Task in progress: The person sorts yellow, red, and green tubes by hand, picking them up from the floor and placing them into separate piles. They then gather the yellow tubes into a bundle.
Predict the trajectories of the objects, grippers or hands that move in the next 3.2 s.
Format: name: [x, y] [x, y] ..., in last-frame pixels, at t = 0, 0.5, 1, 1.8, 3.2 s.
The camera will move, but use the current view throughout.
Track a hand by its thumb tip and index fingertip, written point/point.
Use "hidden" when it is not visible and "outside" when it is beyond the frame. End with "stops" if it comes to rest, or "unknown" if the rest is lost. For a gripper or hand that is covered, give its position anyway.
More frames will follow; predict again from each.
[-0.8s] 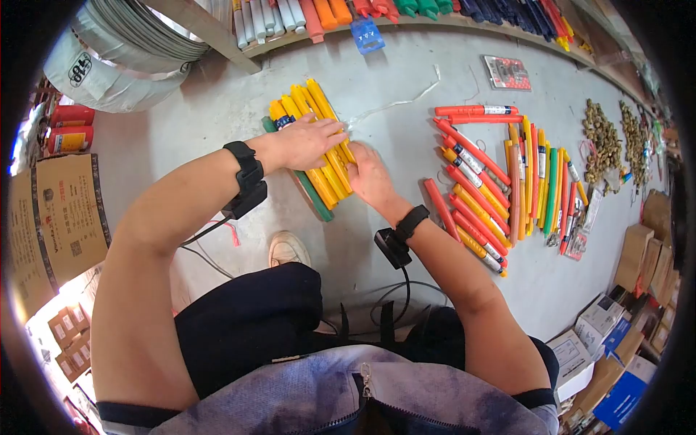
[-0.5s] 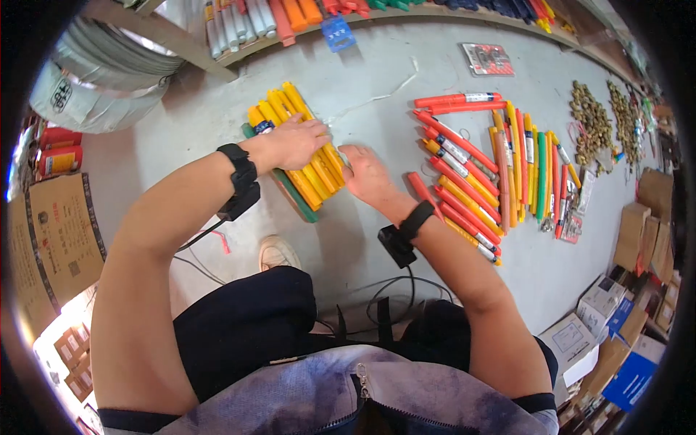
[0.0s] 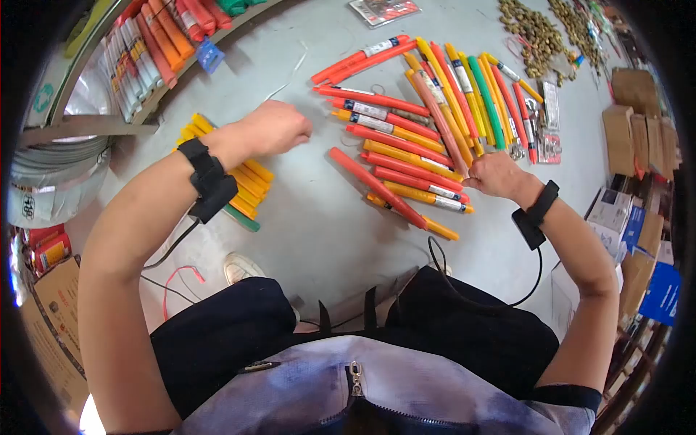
yellow tube with white label: [413, 159] [410, 158] [408, 164] [418, 120] [406, 108]
left hand: [304, 141]/[300, 136] [373, 149]/[364, 147] [370, 147]/[368, 139] [441, 148]/[436, 134] [421, 111]/[423, 82]
right hand: [469, 184]/[477, 176] [459, 186]/[460, 177] [456, 190]/[455, 182] [468, 142]/[472, 121] [419, 181]/[409, 174]

